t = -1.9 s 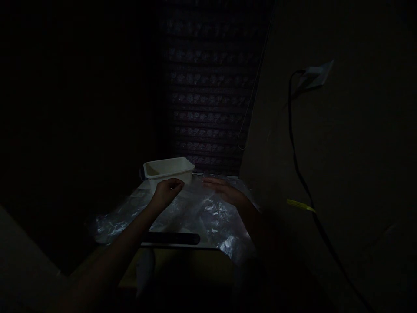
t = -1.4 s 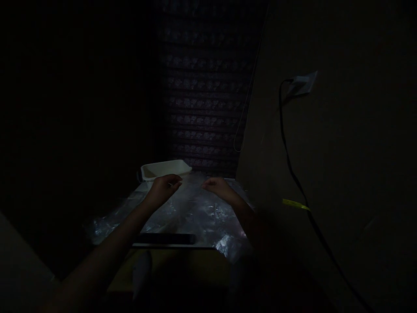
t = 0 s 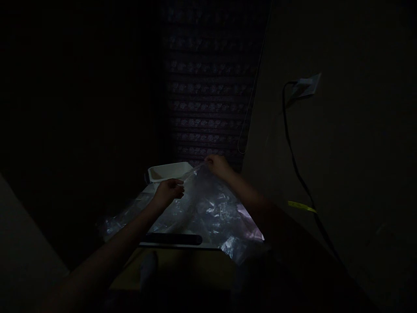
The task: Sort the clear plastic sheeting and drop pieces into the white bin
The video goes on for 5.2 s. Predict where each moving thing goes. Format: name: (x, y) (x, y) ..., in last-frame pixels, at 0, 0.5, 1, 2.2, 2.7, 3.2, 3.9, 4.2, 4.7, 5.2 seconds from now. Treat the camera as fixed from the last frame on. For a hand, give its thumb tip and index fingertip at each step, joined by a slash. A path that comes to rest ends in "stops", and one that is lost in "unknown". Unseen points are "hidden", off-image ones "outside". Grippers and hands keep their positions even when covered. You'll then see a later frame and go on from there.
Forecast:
clear plastic sheet: (199, 207) (191, 214) stops
left hand: (185, 189)/(184, 187) (158, 215)/(160, 213) (179, 207)/(184, 204) (175, 206)/(176, 203) (173, 207)/(175, 202) (175, 205)/(175, 199) (175, 208)/(177, 199) (175, 208)/(176, 198) (178, 209)/(181, 197) (181, 209)/(177, 203)
right hand: (210, 164)/(203, 163) (190, 194)/(180, 183) (217, 208)/(219, 204) unknown

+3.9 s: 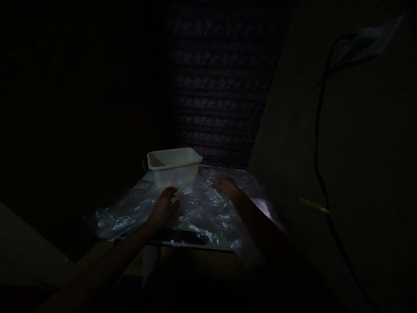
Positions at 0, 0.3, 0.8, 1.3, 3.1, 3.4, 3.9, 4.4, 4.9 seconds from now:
left hand: (177, 201)/(179, 191) (177, 201)/(178, 189) (181, 202)/(184, 189) (184, 202)/(179, 194) (179, 207)/(184, 201) (177, 208)/(184, 204) (178, 208)/(182, 203) (185, 197)/(185, 203) (188, 204)/(186, 207)
right hand: (216, 181)/(215, 177) (214, 178)/(213, 175) (189, 190)/(177, 180) (192, 186)/(189, 186) (198, 193)/(197, 192) (195, 189)/(195, 186) (202, 195)/(200, 189) (205, 199)/(201, 191) (207, 195)/(204, 189)

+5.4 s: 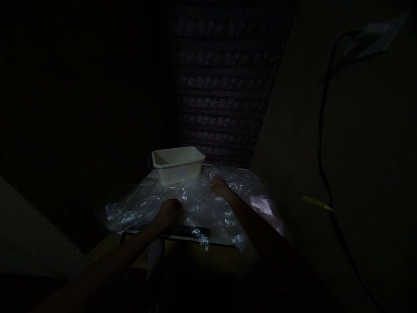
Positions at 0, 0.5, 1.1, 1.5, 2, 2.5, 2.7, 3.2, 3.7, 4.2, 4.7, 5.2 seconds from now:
left hand: (180, 210)/(182, 210) (175, 210)/(179, 209) (175, 211)/(179, 208) (171, 212)/(170, 216) (172, 215)/(174, 203) unknown
right hand: (211, 191)/(208, 186) (199, 184)/(200, 187) (197, 184)/(199, 187) (199, 182)/(200, 184) (198, 183)/(200, 185) (200, 183)/(202, 185) (202, 184)/(204, 186) (216, 171)/(212, 172) (224, 174)/(220, 175) (226, 200)/(230, 208) (223, 186)/(223, 191) (222, 184)/(225, 190)

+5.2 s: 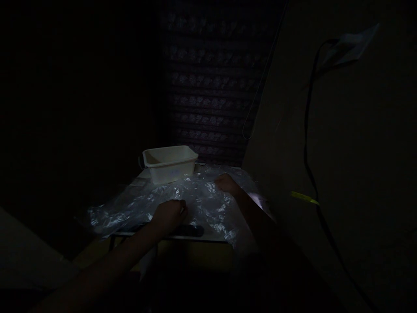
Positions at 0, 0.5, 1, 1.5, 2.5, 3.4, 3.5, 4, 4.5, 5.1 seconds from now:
left hand: (185, 210)/(184, 212) (209, 226)/(210, 211) (207, 235)/(210, 216) (207, 248)/(215, 220) (200, 221)/(200, 225) (213, 245)/(211, 239) (211, 244)/(209, 240) (207, 243)/(214, 225) (207, 254)/(218, 232) unknown
right hand: (215, 183)/(217, 188) (217, 195)/(222, 201) (217, 190)/(215, 188) (221, 190)/(218, 190) (224, 197)/(217, 201) (217, 198)/(214, 191) (218, 199)/(216, 195) (214, 205)/(208, 191) (206, 202)/(205, 182) (214, 187)/(210, 185)

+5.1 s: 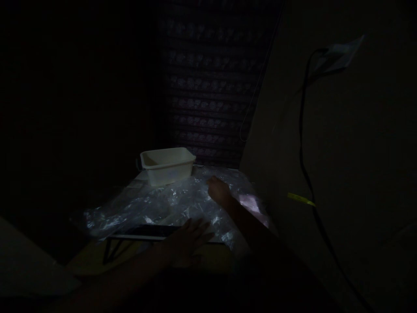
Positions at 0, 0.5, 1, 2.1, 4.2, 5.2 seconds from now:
right hand: (212, 188)/(208, 186) (216, 180)/(213, 180) (219, 208)/(222, 217) (217, 202)/(217, 191) (209, 207)/(206, 205) (208, 208)/(205, 207)

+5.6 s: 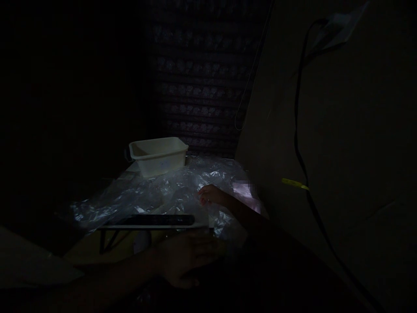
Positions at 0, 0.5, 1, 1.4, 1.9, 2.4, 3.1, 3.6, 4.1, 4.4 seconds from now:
left hand: (201, 283)/(223, 259) (172, 188)/(170, 194) (175, 191)/(174, 198) (173, 188)/(172, 194) (169, 187)/(169, 189) (170, 190)/(170, 195) (174, 197)/(174, 198) (167, 192)/(168, 189) (160, 232)/(175, 220) (166, 223)/(173, 221)
right hand: (202, 196)/(199, 196) (206, 196)/(207, 195) (228, 226)/(224, 215) (223, 173)/(226, 173) (230, 162)/(230, 164) (217, 192)/(212, 183) (205, 199)/(203, 193) (207, 199)/(201, 194) (208, 239)/(200, 215) (205, 225)/(199, 215)

